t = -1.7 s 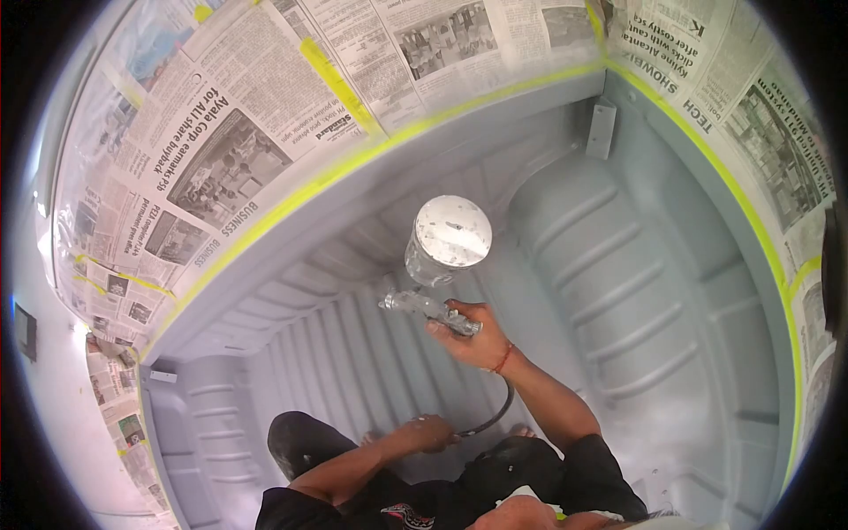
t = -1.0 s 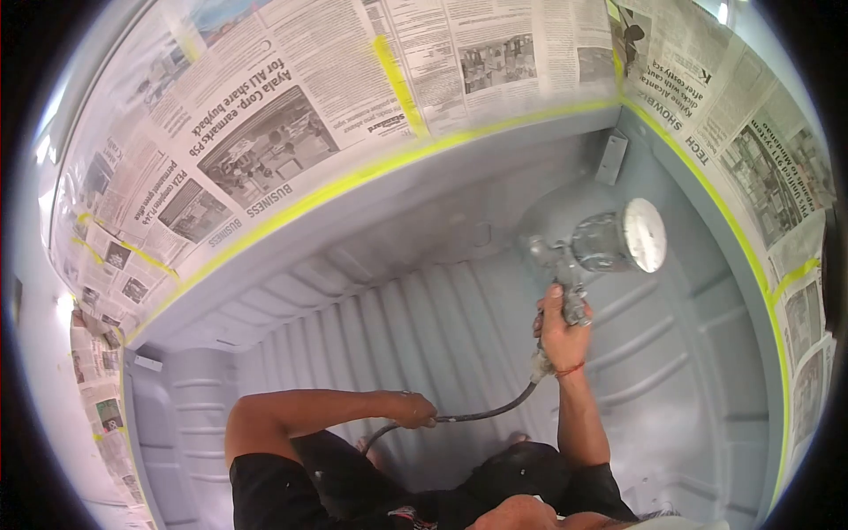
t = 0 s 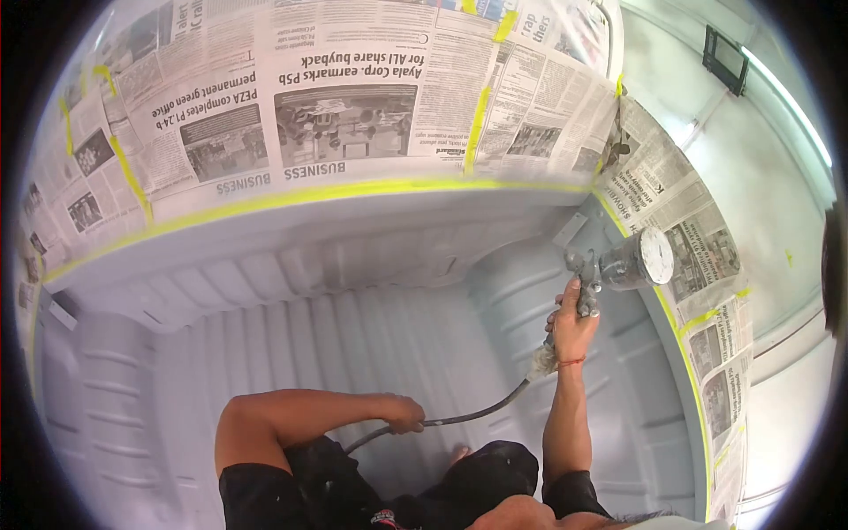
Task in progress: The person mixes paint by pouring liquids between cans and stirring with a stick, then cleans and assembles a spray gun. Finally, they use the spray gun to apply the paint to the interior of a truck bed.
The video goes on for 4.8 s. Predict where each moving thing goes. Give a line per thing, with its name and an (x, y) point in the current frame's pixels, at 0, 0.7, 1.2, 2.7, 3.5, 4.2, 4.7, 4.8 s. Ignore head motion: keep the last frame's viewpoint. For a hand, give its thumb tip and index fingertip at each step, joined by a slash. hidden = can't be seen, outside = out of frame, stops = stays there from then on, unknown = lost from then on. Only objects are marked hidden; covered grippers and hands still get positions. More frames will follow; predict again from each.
metal spray gun with paint cup: (603, 272) (388, 247) (568, 264) (317, 320) (308, 320) (387, 333) (337, 334) (309, 332)
black air hose: (466, 417) (446, 423) (445, 417) hidden hidden hidden hidden hidden
left hand: (419, 431)/(406, 429) (410, 441)/(393, 438) (399, 427)/(386, 425) unknown
right hand: (572, 279)/(563, 293) (374, 303)/(385, 300) (527, 284)/(526, 288) (295, 350)/(306, 353) (287, 350)/(296, 356) (355, 353)/(357, 360) (312, 364)/(318, 370) (285, 363)/(292, 368)

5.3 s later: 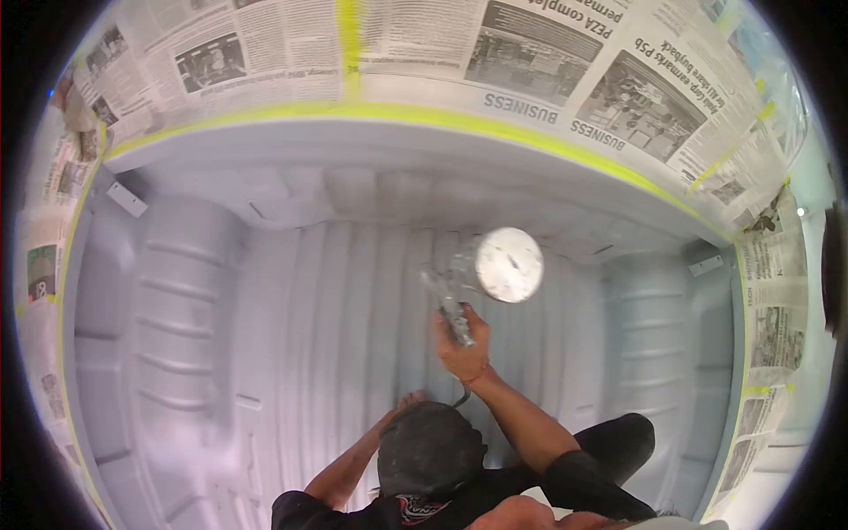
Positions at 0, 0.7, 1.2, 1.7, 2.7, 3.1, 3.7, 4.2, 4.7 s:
metal spray gun with paint cup: (474, 276) (558, 302) (471, 274) (636, 336) (509, 258) (662, 332) (571, 245) (362, 176) (675, 276)
black air hose: hidden hidden hidden hidden hidden hidden hidden (438, 373) (498, 405)
right hand: (437, 316)/(443, 318) (522, 326)/(519, 336) (437, 318)/(439, 323) (600, 329)/(589, 335) (456, 307)/(462, 310) (620, 330)/(609, 335) (523, 297)/(516, 310) (340, 260)/(355, 257) (641, 288)/(619, 301)

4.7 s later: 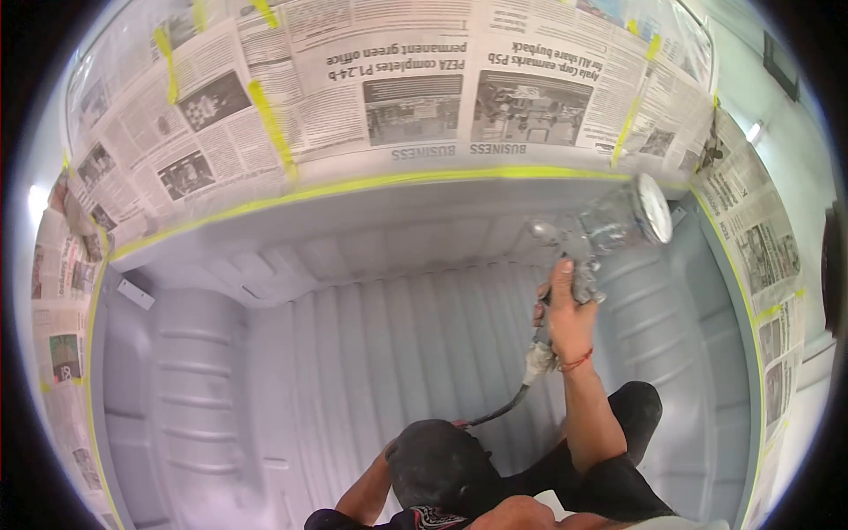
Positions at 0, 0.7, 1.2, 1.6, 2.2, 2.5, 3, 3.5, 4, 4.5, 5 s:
metal spray gun with paint cup: (592, 238) (520, 299) (367, 333) (321, 356) (288, 342) (249, 334) (259, 341) (360, 312) (432, 335) (278, 344) (431, 347)
black air hose: (498, 413) (476, 419) (449, 426) (424, 432) (382, 439) (374, 419) (376, 425) (406, 423) outside (363, 461) outside
left hand: (450, 443)/(458, 425) (411, 455)/(413, 441) (429, 416)/(411, 379) (354, 377)/(354, 376) (302, 362)/(320, 371) (259, 353)/(280, 361) (266, 358)/(284, 367) (365, 337)/(371, 350) (414, 354)/(395, 348) (294, 374)/(293, 381) (407, 371)/(392, 365)
right hand: (560, 261)/(548, 280) (491, 330)/(491, 335) (369, 387)/(378, 358) (417, 417)/(397, 377) (572, 351)/(575, 332) (574, 347)/(579, 330) (575, 347)/(580, 329) (578, 348)/(582, 332) (575, 343)/(576, 335) (572, 330)/(577, 334) (574, 334)/(580, 336)

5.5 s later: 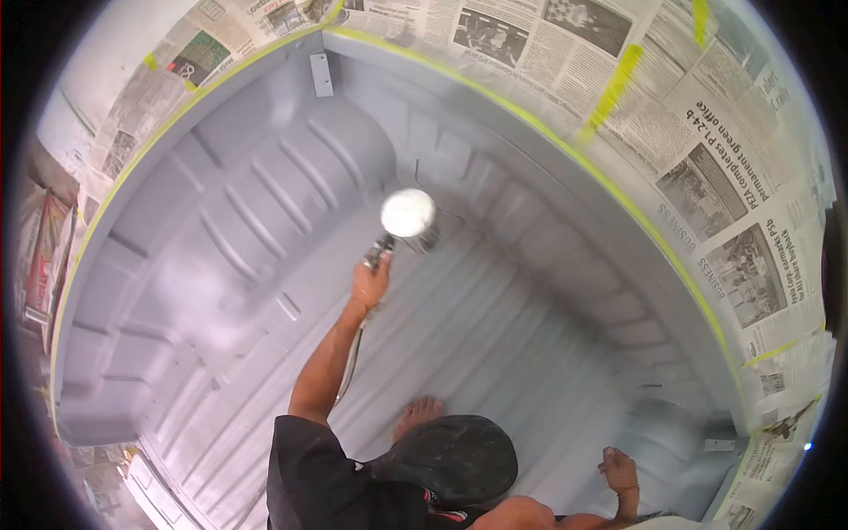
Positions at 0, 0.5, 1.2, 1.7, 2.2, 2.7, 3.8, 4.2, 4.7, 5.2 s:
metal spray gun with paint cup: (403, 228) (353, 209) (469, 287) (403, 221) (361, 196) (488, 302) (375, 188) (409, 198) (346, 109) (402, 199)
black air hose: (350, 371) (354, 370) (369, 384) (349, 375) (359, 377) (395, 403) (359, 368) (336, 358) (316, 309) (340, 359)
left hand: (391, 255)/(389, 262) (350, 232)/(357, 247) (445, 297)/(442, 295) (390, 245)/(391, 257) (358, 223)/(364, 237) (467, 311)/(461, 323) (367, 211)/(375, 229) (391, 215)/(386, 239) (333, 143)/(329, 158) (384, 211)/(385, 238)

